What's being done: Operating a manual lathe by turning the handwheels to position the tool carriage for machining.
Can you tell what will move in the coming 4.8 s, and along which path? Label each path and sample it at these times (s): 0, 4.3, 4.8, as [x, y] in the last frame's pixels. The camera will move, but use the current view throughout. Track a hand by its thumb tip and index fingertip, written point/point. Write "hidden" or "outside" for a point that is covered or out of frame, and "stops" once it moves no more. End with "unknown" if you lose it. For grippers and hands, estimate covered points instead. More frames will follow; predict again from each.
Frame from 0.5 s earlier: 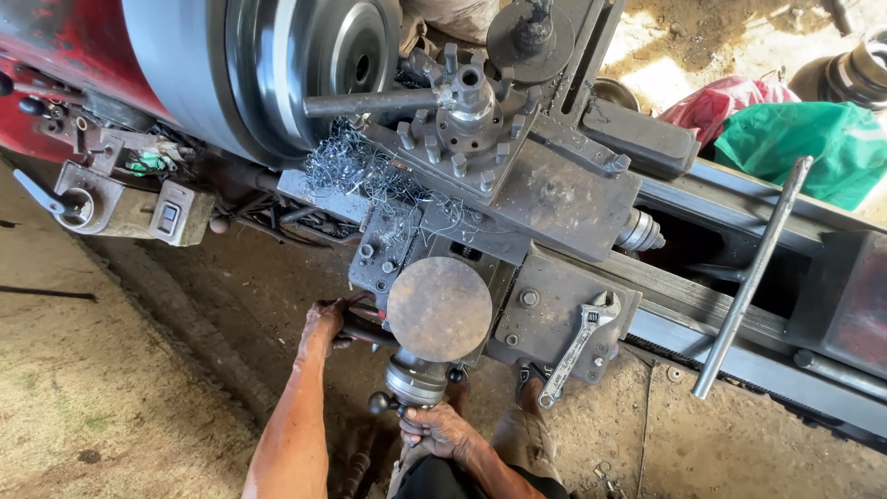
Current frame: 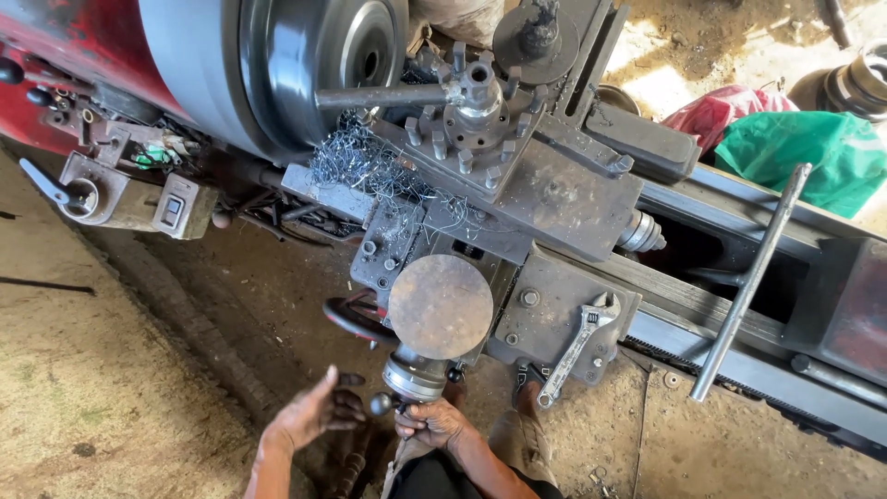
left hand: [334, 366]/[368, 382] [436, 411]/[369, 412] [434, 408]/[374, 416]

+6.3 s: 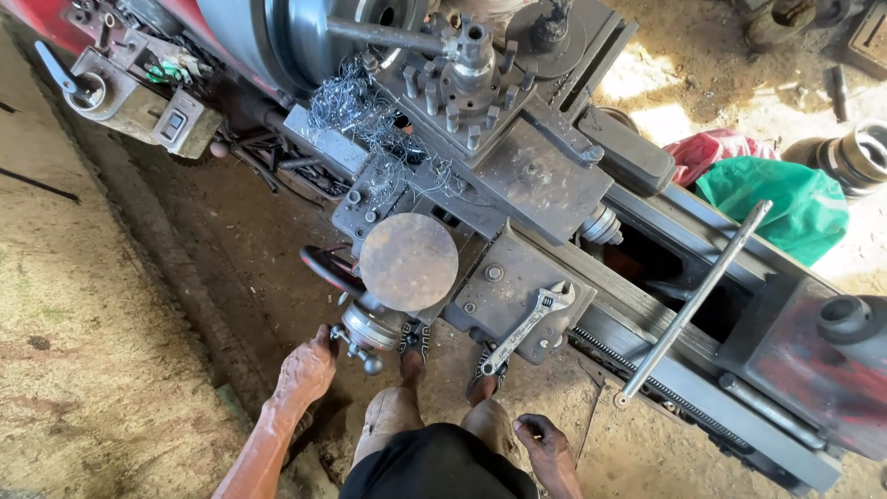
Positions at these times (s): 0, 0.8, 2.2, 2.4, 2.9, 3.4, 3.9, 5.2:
left hand: [334, 345]/[329, 337] [361, 383]/[355, 389] [319, 281]/[317, 262] [313, 253]/[311, 256] [312, 249]/[310, 256] [314, 235]/[319, 250] [329, 354]/[343, 342] [359, 361]/[312, 346]
right hand: [516, 423]/[516, 422] [463, 411]/[463, 408] [328, 327]/[368, 327] [330, 330]/[356, 325] [338, 343]/[342, 328] [351, 352]/[346, 329] [356, 359]/[345, 332] [379, 359]/[370, 354]

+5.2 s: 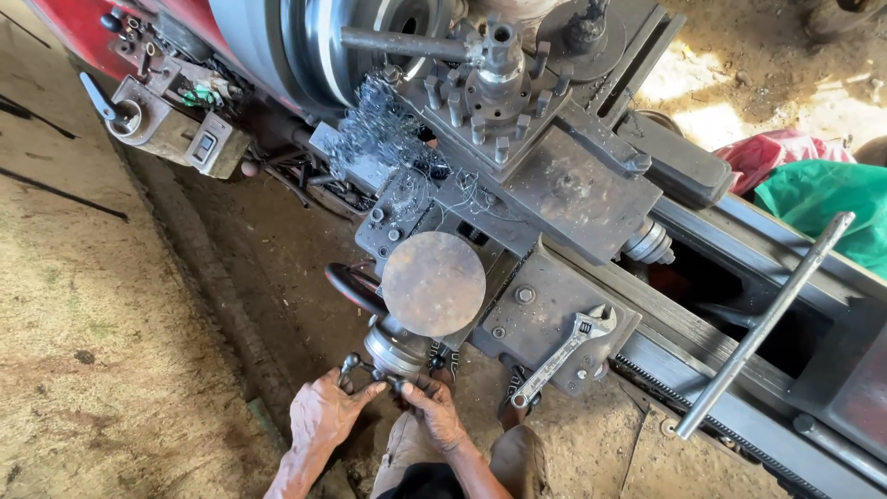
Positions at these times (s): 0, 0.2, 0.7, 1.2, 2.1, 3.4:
left hand: [383, 387]/[335, 369] [382, 389]/[336, 379] [363, 390]/[343, 383] [399, 418]/[380, 434] [351, 259]/[347, 273] [343, 266]/[353, 271]
right hand: [403, 387]/[393, 381] [403, 386]/[395, 383] [402, 383]/[402, 387] [416, 394]/[395, 382] [319, 426]/[341, 374] [330, 350]/[317, 394]

